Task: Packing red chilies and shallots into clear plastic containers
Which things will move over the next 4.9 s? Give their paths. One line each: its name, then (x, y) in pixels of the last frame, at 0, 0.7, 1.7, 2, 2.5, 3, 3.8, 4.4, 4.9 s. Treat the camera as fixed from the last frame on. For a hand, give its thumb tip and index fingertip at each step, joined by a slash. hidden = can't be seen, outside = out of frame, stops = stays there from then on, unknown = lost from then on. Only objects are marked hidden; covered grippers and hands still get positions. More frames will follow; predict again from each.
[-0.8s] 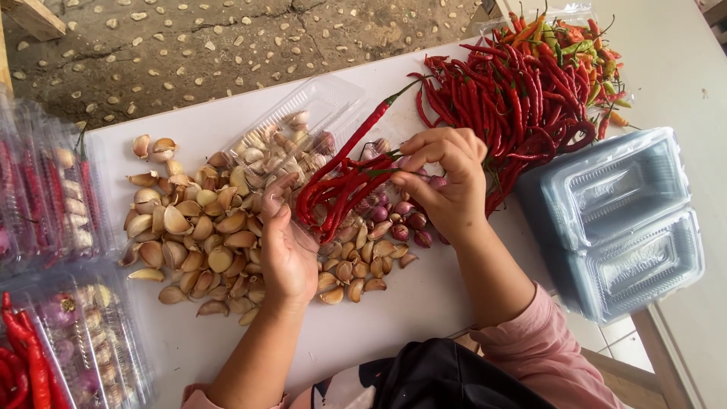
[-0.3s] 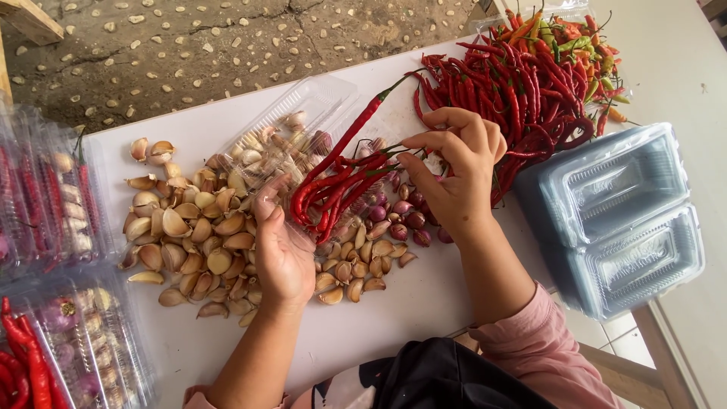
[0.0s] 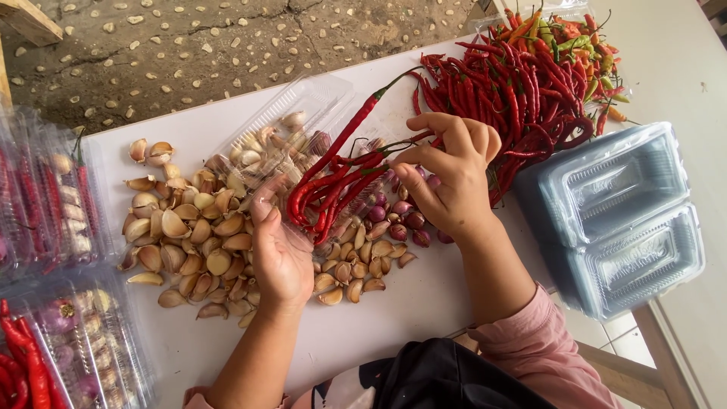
clear plastic clamshell container: (302, 157) (348, 184) (355, 204) (309, 201) (205, 265) (293, 283) (214, 277) outside outside
bunch of long red chilies: (333, 184) (348, 211) (345, 210) (298, 203) (203, 267) (293, 286) (206, 277) outside outside
left hand: (283, 210)/(281, 170) (274, 210)/(297, 179) (279, 226)/(297, 193) (238, 251)/(254, 214) (234, 344)/(156, 305) (231, 335)/(217, 275) (122, 394)/(132, 271) unknown
right hand: (393, 168)/(396, 165) (474, 114)/(421, 104) (545, 177)/(530, 121) (381, 239)/(407, 195) (312, 221)/(317, 126) (267, 257)/(214, 165) (184, 286)/(154, 215) outside outside

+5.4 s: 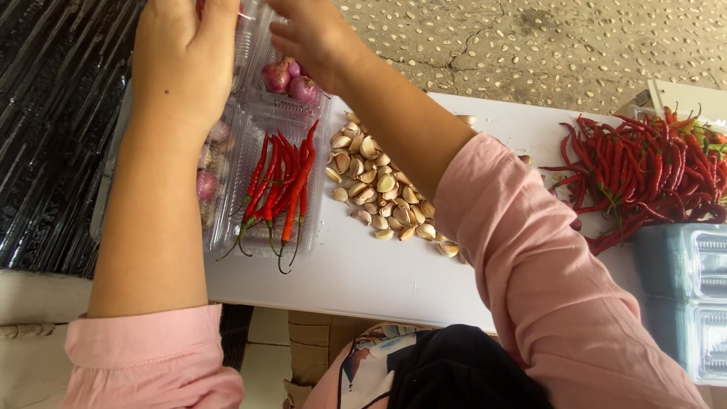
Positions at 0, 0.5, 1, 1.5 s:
right hand: outside (394, 3)/(379, 4) (573, 124)/(566, 105) (693, 244)/outside

